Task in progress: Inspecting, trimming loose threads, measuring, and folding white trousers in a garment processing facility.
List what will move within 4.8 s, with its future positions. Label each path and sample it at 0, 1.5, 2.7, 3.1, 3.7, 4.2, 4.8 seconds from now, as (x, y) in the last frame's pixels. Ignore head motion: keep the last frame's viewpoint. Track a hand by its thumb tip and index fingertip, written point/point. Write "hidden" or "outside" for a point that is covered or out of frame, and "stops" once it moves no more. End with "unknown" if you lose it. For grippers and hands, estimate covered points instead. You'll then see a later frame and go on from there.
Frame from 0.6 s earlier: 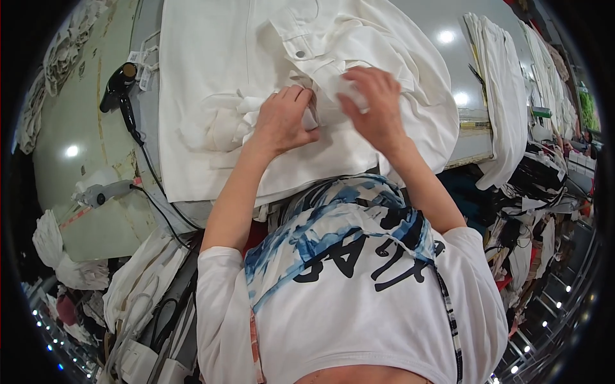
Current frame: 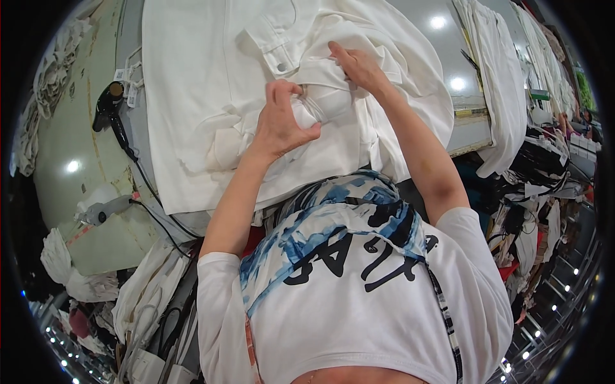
crumpled white trousers: (357, 82) (346, 64) (347, 49) (347, 49) (347, 49) (347, 49) (356, 59)
grey spray gun with white bottle: (101, 209) (101, 209) (101, 209) (101, 209) (107, 214) (198, 148) (438, 193)
left hand: (318, 121)/(303, 88) (315, 117)/(299, 80) (206, 183)/(186, 179) (199, 176)/(195, 176) (212, 176)/(203, 174) (299, 230)/(297, 219) (315, 112)/(284, 84)
right hand: (333, 46)/(335, 61) (351, 69)/(337, 55) (303, 106)/(299, 60) (139, 197)/(125, 183) (127, 224)/(121, 212) (219, 192)/(213, 171) (416, 218)/(423, 202)

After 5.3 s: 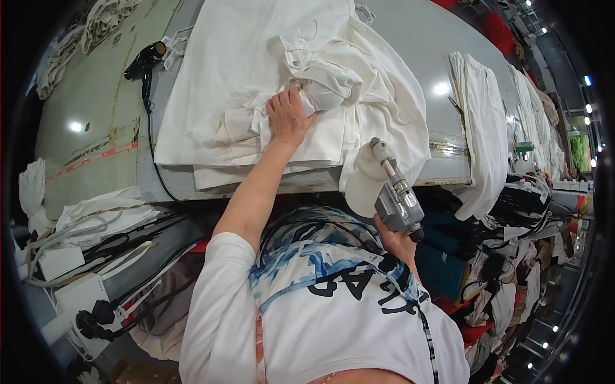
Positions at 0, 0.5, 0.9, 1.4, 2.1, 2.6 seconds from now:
grey spray gun with white bottle: (390, 188) (380, 196) (383, 200) (382, 202) (386, 208) (391, 210)
right hand: (375, 218)/(383, 204) (371, 223)/(380, 211) (372, 226)/(383, 212) (374, 230)/(383, 217) stops

